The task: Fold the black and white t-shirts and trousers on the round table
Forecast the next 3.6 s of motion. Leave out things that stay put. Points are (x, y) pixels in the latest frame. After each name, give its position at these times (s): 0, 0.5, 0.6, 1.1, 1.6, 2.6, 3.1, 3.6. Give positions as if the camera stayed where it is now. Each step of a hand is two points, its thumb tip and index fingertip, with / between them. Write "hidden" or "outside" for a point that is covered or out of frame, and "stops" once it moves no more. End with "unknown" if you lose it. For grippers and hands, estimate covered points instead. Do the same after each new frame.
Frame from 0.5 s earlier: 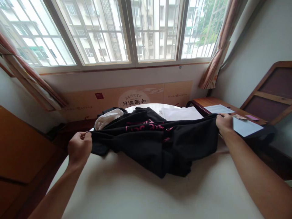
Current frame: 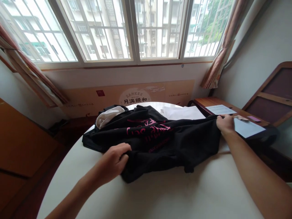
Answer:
black t-shirt with pink lettering: (155, 143) (147, 155) (143, 158) (143, 152) (150, 161) (152, 144) (158, 156) (158, 155)
right hand: (218, 117)/(216, 116) (212, 117)/(217, 119) (197, 117)/(201, 115) (180, 133)/(180, 134) (170, 154)/(161, 151) (218, 117)/(212, 118) (196, 113)/(190, 120) (177, 128)/(181, 132)

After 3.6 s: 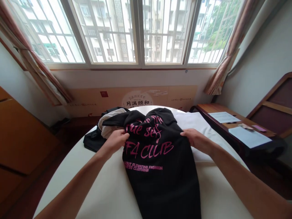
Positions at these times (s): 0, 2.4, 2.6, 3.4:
black t-shirt with pink lettering: (160, 161) (161, 154) stops
right hand: (180, 134)/(184, 139) (199, 126)/(203, 123) stops

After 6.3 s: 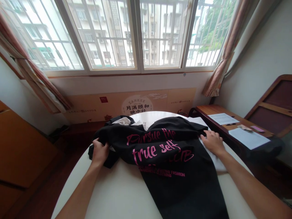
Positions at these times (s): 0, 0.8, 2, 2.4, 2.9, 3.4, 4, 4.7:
black t-shirt with pink lettering: (168, 162) (167, 164) (174, 163) (166, 169) (169, 173) (158, 187) (155, 179) (150, 168)
left hand: (110, 140)/(101, 138) (109, 141)/(101, 138) (145, 157)/(151, 153) (144, 155)/(142, 154) (152, 184)/(154, 188) outside (118, 129)/(119, 128) (128, 117)/(127, 113)
right hand: (202, 134)/(204, 131) (203, 132)/(203, 129) (194, 155)/(193, 159) (185, 161)/(186, 167) (186, 162)/(186, 172) (182, 169)/(183, 177) (177, 125)/(175, 120) (170, 123)/(173, 124)

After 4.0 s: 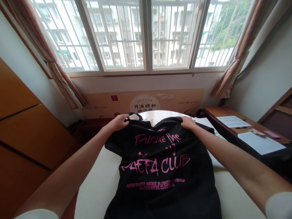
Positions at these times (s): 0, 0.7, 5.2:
black t-shirt with pink lettering: (160, 167) (155, 158) (158, 166)
left hand: (129, 122)/(130, 121) (137, 113)/(136, 109) (142, 177)/(145, 176)
right hand: (182, 123)/(180, 118) (175, 120)/(178, 121) (232, 154)/(228, 151)

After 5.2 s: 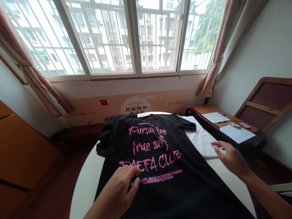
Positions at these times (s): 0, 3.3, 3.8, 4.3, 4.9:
black t-shirt with pink lettering: (153, 164) (154, 165) (154, 168) (153, 172) (153, 172)
left hand: (138, 177)/(141, 176) (119, 209)/(129, 197) unknown
right hand: (214, 146)/(211, 144) (212, 178)/(205, 174) unknown

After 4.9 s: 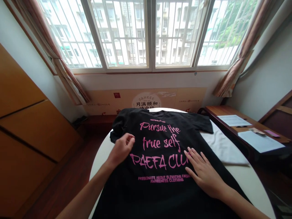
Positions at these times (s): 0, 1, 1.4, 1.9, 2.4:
black t-shirt with pink lettering: (161, 164) (159, 160) (161, 158) stops
left hand: (133, 140)/(133, 140) (117, 121)/(112, 117) (173, 150)/(168, 138) (181, 156)/(173, 141) (181, 156)/(173, 142)

